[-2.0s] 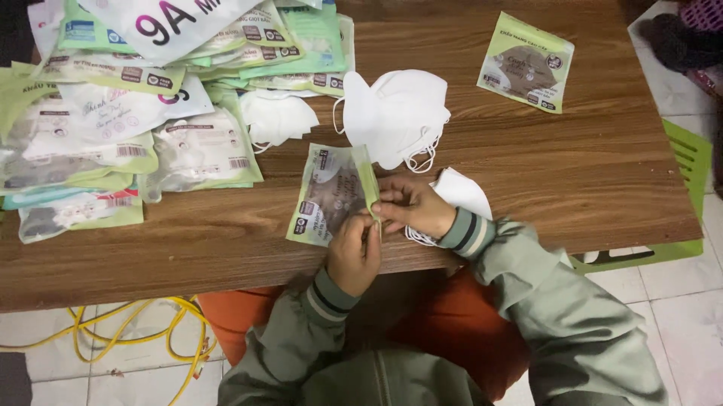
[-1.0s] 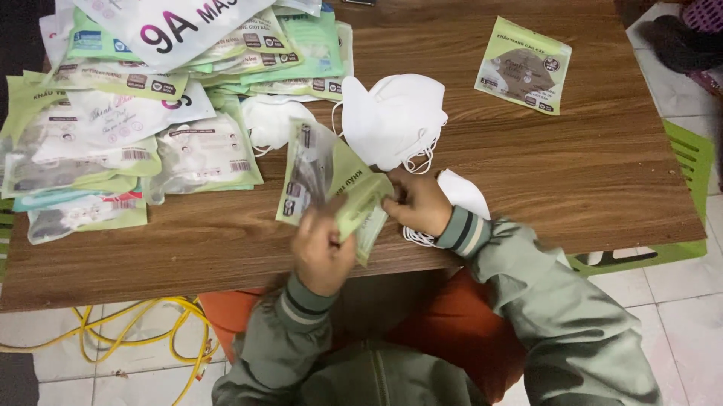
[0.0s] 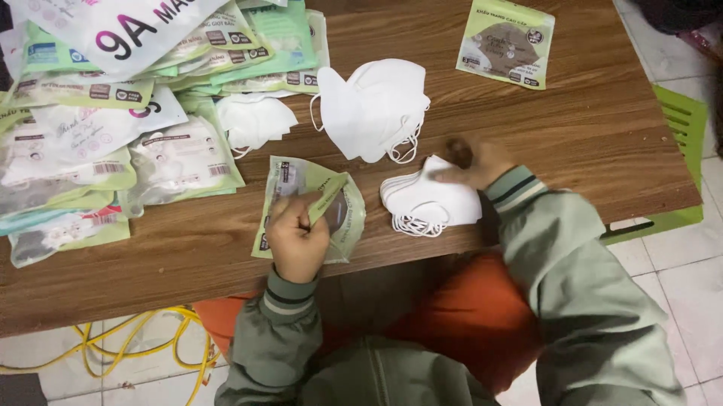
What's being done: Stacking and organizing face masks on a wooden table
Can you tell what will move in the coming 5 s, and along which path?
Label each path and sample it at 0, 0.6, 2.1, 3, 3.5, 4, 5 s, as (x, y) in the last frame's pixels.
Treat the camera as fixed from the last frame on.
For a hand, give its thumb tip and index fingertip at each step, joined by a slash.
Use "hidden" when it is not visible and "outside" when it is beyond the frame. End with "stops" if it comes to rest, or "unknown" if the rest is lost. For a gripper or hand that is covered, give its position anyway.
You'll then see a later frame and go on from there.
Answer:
green and clear mask pouch: (314, 209) (326, 211) (364, 229) (376, 227) (396, 212) (501, 146) (501, 146)
left hand: (312, 214)/(320, 196) (321, 214)/(326, 192) (420, 240)/(410, 204) (322, 201)/(331, 195) (343, 185)/(327, 169) (302, 143)/(289, 135) (303, 144)/(313, 142)
right hand: (430, 176)/(446, 144) (444, 189)/(447, 177) (384, 231)/(374, 212) (409, 192)/(408, 159) (412, 168)/(413, 156) (529, 96)/(549, 71) (387, 179)/(379, 174)

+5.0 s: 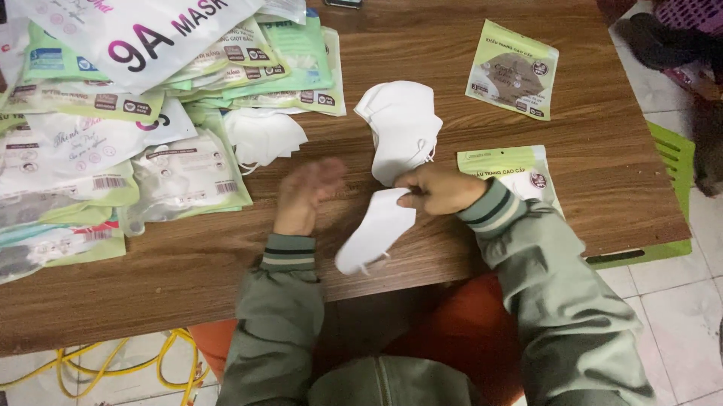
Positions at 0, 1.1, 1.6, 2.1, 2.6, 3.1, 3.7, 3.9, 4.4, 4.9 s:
loose pile of white masks: (401, 130) (416, 164) (418, 168) (420, 165) (418, 167) (414, 144) (414, 144) (413, 165) (411, 143) (411, 143)
bunch of white folded masks: (376, 229) (369, 207) (360, 199) (360, 197) (358, 196) (353, 201) (365, 200) (340, 195) (356, 194) (379, 208)
left hand: (317, 163)/(327, 161) (345, 178)/(354, 177) (331, 176)/(337, 174) (332, 179)/(338, 177) (327, 177)/(332, 178) (340, 180)/(345, 180) (342, 180)/(350, 178) (313, 172)/(320, 171) (325, 171)/(332, 170) (354, 185)/(358, 183)
right hand: (401, 202)/(392, 196) (424, 182)/(428, 154) (421, 180)/(423, 143) (433, 153)/(432, 145) (439, 152)/(438, 140) (421, 160)/(419, 153) (398, 168)/(398, 160) (414, 178)/(420, 142) (433, 180)/(436, 176) (391, 179)/(393, 176)

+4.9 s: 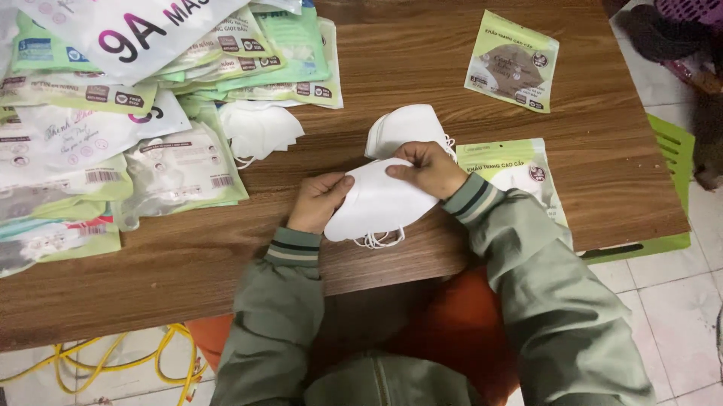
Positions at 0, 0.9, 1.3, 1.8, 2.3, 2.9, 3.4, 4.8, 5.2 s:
loose pile of white masks: (407, 132) (411, 145) (393, 166) (401, 178) (405, 177) (405, 172) hidden (395, 179) (396, 161)
bunch of white folded masks: (376, 200) (341, 177) (329, 175) (339, 175) (346, 179) (337, 171) (352, 186) (325, 166) (336, 176)
left hand: (351, 177)/(355, 174) (303, 159)/(308, 161) (292, 159)/(297, 162) (299, 156)/(303, 160) (306, 161)/(310, 162) (297, 155)/(303, 157) (327, 168)/(332, 167) (299, 161)/(295, 140) (316, 165)/(312, 149)
right hand: (388, 171)/(390, 168) (412, 153)/(430, 111) (396, 160)/(419, 128) (396, 174)/(413, 135) (408, 172)/(420, 139) (407, 159)/(413, 138) (425, 149)/(428, 145) (395, 179)/(408, 139) (395, 154)/(414, 116)

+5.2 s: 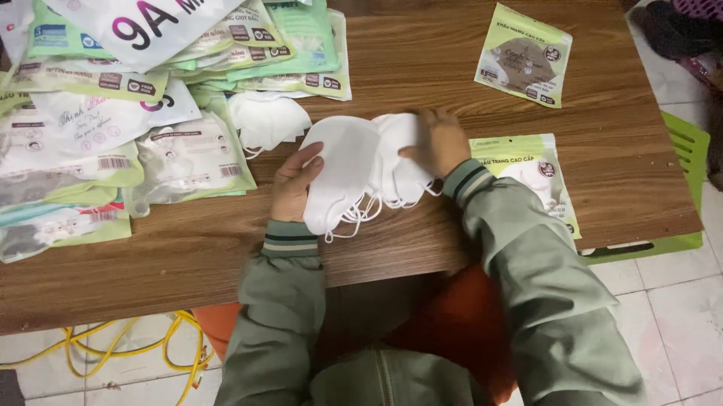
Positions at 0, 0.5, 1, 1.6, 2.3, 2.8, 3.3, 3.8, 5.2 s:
loose pile of white masks: (402, 158) (410, 152) (403, 129) (396, 150) (399, 152) (404, 158) (399, 159) (405, 148) (413, 143)
bunch of white folded masks: (341, 171) (346, 175) (364, 187) (330, 181) (340, 179) (334, 174) (334, 173) (342, 175) (332, 163)
left hand: (322, 160)/(318, 144) (333, 163)/(331, 149) (347, 164)/(347, 164) (307, 154)/(316, 150) (313, 152)/(318, 154) (310, 149)/(315, 147) (307, 147)/(312, 146) (313, 153)/(317, 154) (303, 134)/(311, 139)
right hand: (401, 151)/(421, 112) (437, 120)/(443, 113) (379, 153)/(381, 146) (397, 161)/(418, 111) (399, 161)/(426, 104) (417, 152)/(426, 132) (409, 139)/(411, 115) (413, 118)/(417, 112) (414, 139)/(430, 109)

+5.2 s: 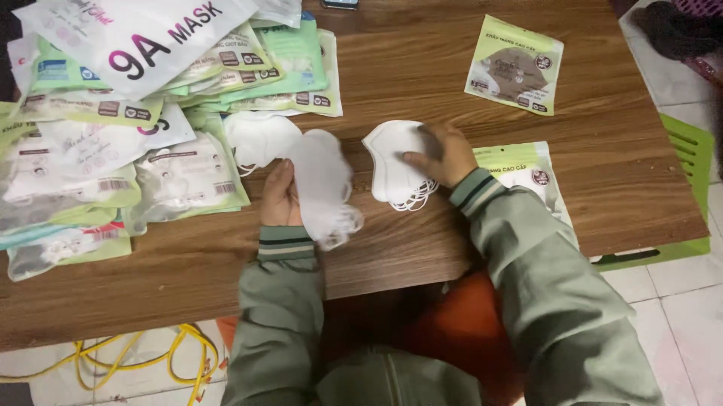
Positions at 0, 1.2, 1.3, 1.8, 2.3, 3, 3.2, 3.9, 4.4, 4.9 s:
loose pile of white masks: (400, 161) (420, 172) (422, 172) (420, 176) (419, 178) (421, 204) (421, 204) (413, 182) (414, 183) (413, 208)
bunch of white folded masks: (321, 184) (355, 188) (356, 188) (354, 183) (355, 184) (348, 184) (363, 189) (355, 185) (351, 181) (344, 184)
left hand: (292, 157)/(299, 162) (329, 164)/(334, 169) (333, 164)/(334, 169) (332, 158)/(335, 163) (333, 157)/(338, 164) (334, 160)/(338, 165) (342, 165)/(346, 168) (332, 161)/(335, 165) (326, 156)/(328, 162) (336, 161)/(337, 165)
right hand: (401, 157)/(417, 128) (417, 176)/(441, 129) (419, 169)/(447, 129) (432, 138)/(432, 131) (420, 162)/(430, 136) (419, 149)/(420, 141) (391, 161)/(393, 156) (409, 152)/(415, 138) (420, 166)/(430, 134) (412, 158)/(412, 153)

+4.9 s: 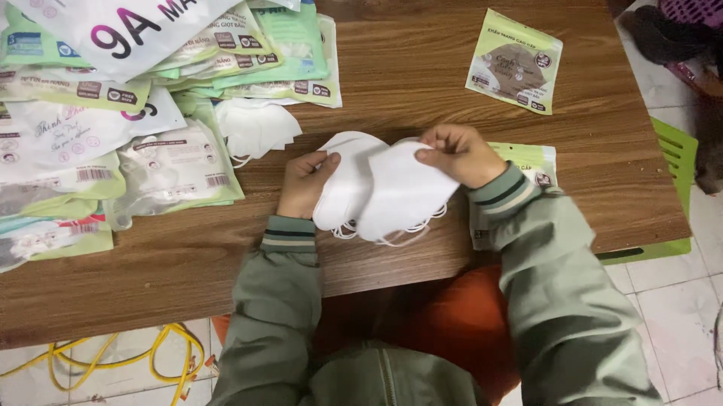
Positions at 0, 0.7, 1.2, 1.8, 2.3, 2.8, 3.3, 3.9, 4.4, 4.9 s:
loose pile of white masks: (424, 209) (424, 209) (413, 180) (410, 179) (411, 180) (412, 204) (412, 204) (408, 182) (407, 181) (372, 172)
bunch of white folded masks: (345, 178) (359, 183) (345, 169) (342, 169) (352, 171) (359, 176) (374, 189) (313, 170) (287, 171) (258, 174)
left hand: (337, 154)/(337, 158) (343, 159)/(342, 159) (317, 145)/(317, 151) (314, 145)/(311, 145) (320, 149)/(298, 122) (333, 161)/(337, 147) (356, 163)/(355, 156) (295, 138)/(298, 139) (270, 140)/(282, 155) (242, 149)/(260, 159)
right hand: (418, 154)/(418, 149) (389, 156)/(393, 150) (411, 172)/(428, 137) (410, 171)/(425, 138) (409, 171)/(427, 135) (461, 133)/(466, 126) (387, 164)/(389, 160) (406, 175)/(422, 136) (404, 176)/(420, 148) (388, 162)/(390, 141)

